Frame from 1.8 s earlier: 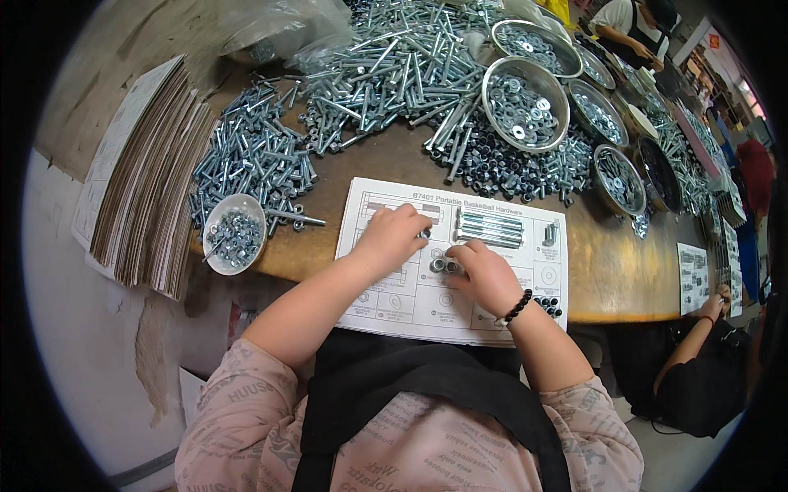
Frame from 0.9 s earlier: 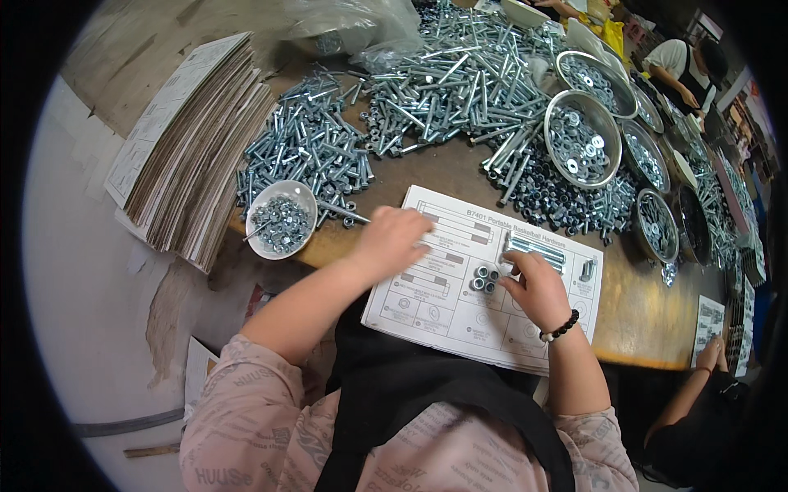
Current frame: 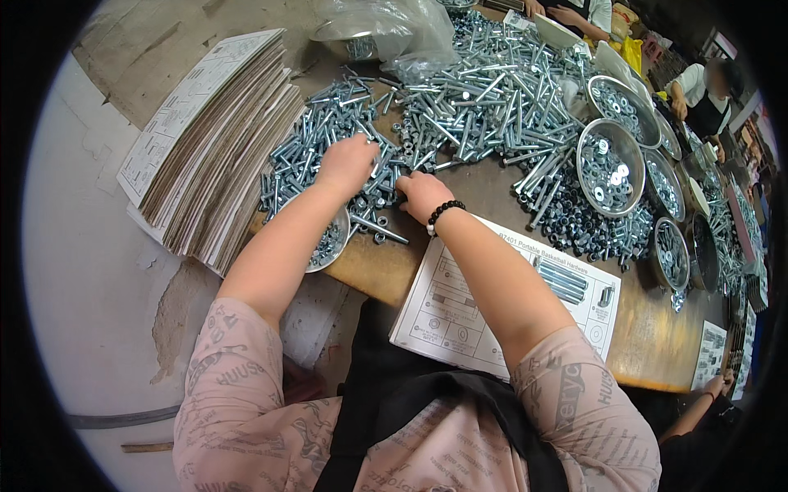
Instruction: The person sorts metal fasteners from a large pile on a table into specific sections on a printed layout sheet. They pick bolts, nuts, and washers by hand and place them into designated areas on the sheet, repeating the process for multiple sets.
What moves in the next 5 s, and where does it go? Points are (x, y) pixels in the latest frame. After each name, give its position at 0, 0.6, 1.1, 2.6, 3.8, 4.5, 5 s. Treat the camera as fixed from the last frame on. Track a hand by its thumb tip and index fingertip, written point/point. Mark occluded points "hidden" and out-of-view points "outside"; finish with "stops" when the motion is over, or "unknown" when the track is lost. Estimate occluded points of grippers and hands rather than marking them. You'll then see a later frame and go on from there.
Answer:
medium silver bolt: hidden (385, 209) (453, 296) (456, 306) stops
medium silver bolt: hidden (417, 184) (455, 214) (458, 298) stops
left hand: (369, 163)/(371, 156) (371, 216)/(369, 204) (437, 295)/(444, 283) (336, 238)/(331, 229) (426, 328)/(432, 311) (402, 231)/(404, 218) (391, 237)/(395, 226)
right hand: (405, 205)/(403, 192) (425, 198)/(424, 180) (474, 227)/(469, 213) (510, 320)/(515, 301) (561, 329)/(568, 315) (656, 291)/(657, 288) (649, 257)/(652, 244)

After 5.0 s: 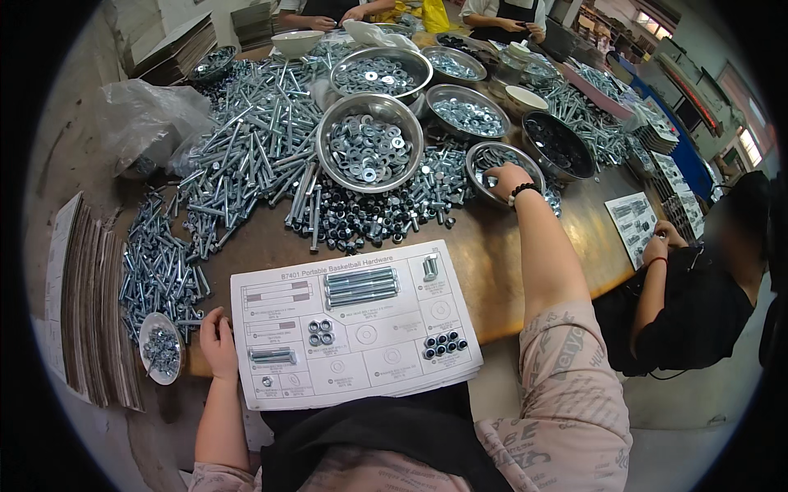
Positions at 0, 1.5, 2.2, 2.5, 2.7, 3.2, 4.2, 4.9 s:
printed layout sheet: (355, 325) (355, 325) (355, 325) (355, 325) (355, 325) (355, 325) (357, 334) (513, 308)
small flat washer: hidden hidden (385, 168) (405, 318) (402, 344) stops
left hand: (222, 321)/(221, 310) (228, 321)/(226, 309) (228, 321)/(227, 310) (227, 318)/(224, 307) (223, 316)/(220, 304) (220, 297)/(217, 283) (229, 285)/(231, 268) (412, 266)/(420, 245)
right hand: (490, 189)/(487, 175) (420, 247)/(421, 233) (383, 177)/(388, 169) (401, 325)/(401, 318) (411, 351)/(412, 348) (403, 358)/(393, 346) (484, 353)/(483, 332) (594, 314)/(595, 303)

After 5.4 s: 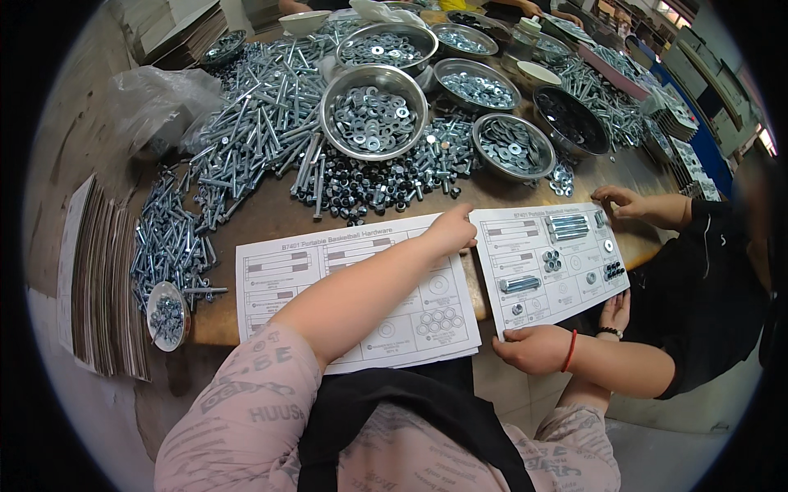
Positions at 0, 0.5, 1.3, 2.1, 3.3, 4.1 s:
printed layout sheet: (554, 263) (623, 219) stops
pair of short silver bolts: hidden hidden (453, 175) (430, 244) hidden hidden
left hand: (473, 234)/(469, 209) (338, 209)/(342, 191) (378, 200)/(376, 189) (425, 257)/(424, 238) (355, 226)/(368, 219) (350, 228)/(351, 224)
right hand: (511, 338)/(491, 344) (530, 358)/(524, 355) (452, 175)/(455, 169) (439, 237)/(435, 231) (387, 218)/(382, 208) (388, 221)/(382, 220)

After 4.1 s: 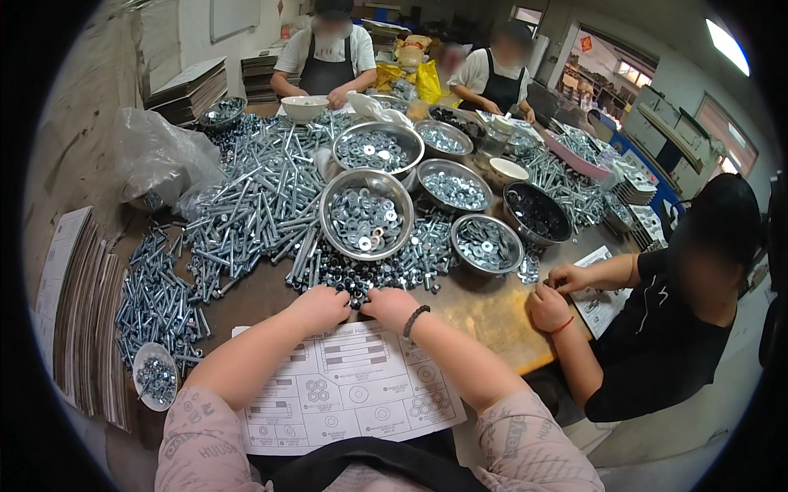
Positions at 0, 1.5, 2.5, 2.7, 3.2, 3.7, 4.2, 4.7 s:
bunch of black lock nuts: (351, 301) (415, 408) stops
bunch of black lock nuts: (366, 304) (436, 404) stops
bunch of black lock nuts: hidden hidden hidden (341, 301) (341, 302) (353, 306) (419, 390) (417, 394)
bunch of black lock nuts: hidden hidden hidden (353, 290) (368, 304) (439, 383) (436, 392) (432, 389)
left hand: (340, 317)/(341, 314) (404, 410)/(419, 399) (338, 306)/(343, 299) (332, 305)/(340, 297) (335, 314)/(338, 301) (348, 313)/(348, 305) (409, 393)/(417, 383) (398, 389)/(413, 377)
right hand: (374, 312)/(368, 311) (440, 411)/(435, 399) (361, 298)/(360, 297) (363, 302)/(363, 302) (375, 308)/(372, 303) (446, 385)/(443, 377) (445, 389)/(437, 383) (450, 380)/(444, 373)

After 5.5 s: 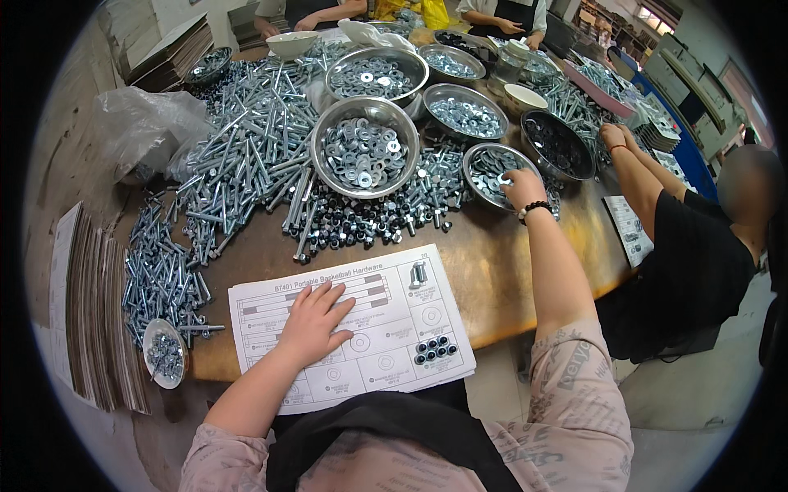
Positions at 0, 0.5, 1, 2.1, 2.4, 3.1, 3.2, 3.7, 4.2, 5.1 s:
large flat washer: hidden hidden (478, 208) (429, 317) hidden hidden hidden hidden hidden (426, 320)
bunch of long silver bolts: hidden hidden hidden hidden hidden (299, 190) (298, 191) (268, 197) (272, 221) (351, 294)
left hand: (350, 335)/(351, 303) (349, 334)/(350, 303) (349, 332)/(350, 300) (352, 324)/(351, 294) (311, 279)/(310, 257) (316, 214)/(298, 190) (308, 209)/(294, 186) (262, 203)/(263, 203) (284, 233)/(289, 221) (325, 326)/(318, 280)
right hand: (500, 188)/(505, 178) (499, 185)/(504, 179) (484, 203)/(483, 199) (436, 318)/(434, 295) (363, 309)/(366, 295) (330, 310)/(334, 305) (329, 309)/(333, 305) (327, 306)/(332, 301) (339, 294)/(342, 288) (386, 274)/(384, 268)

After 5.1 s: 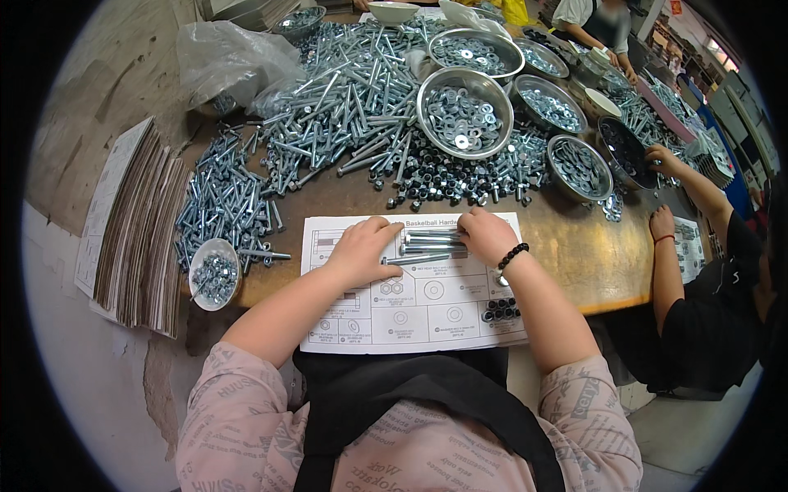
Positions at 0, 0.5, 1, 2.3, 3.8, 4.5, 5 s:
long silver bolt: (363, 164) (363, 164) (364, 169) (446, 233) (431, 233) stops
pair of medium silver bolts: hidden hidden hidden hidden hidden (345, 253) (350, 293)
left hand: (397, 272)/(400, 226) (402, 242)/(404, 213) (357, 183)/(351, 181) (435, 263)/(432, 231) (271, 194)/(260, 192) (338, 264)/(335, 252) (338, 291)/(342, 271)
right hand: (465, 234)/(464, 228) (473, 244)/(469, 240) (476, 234)/(471, 222) (493, 210)/(470, 202) (393, 286)/(391, 281) (384, 291)/(385, 280) (365, 307)/(369, 294)

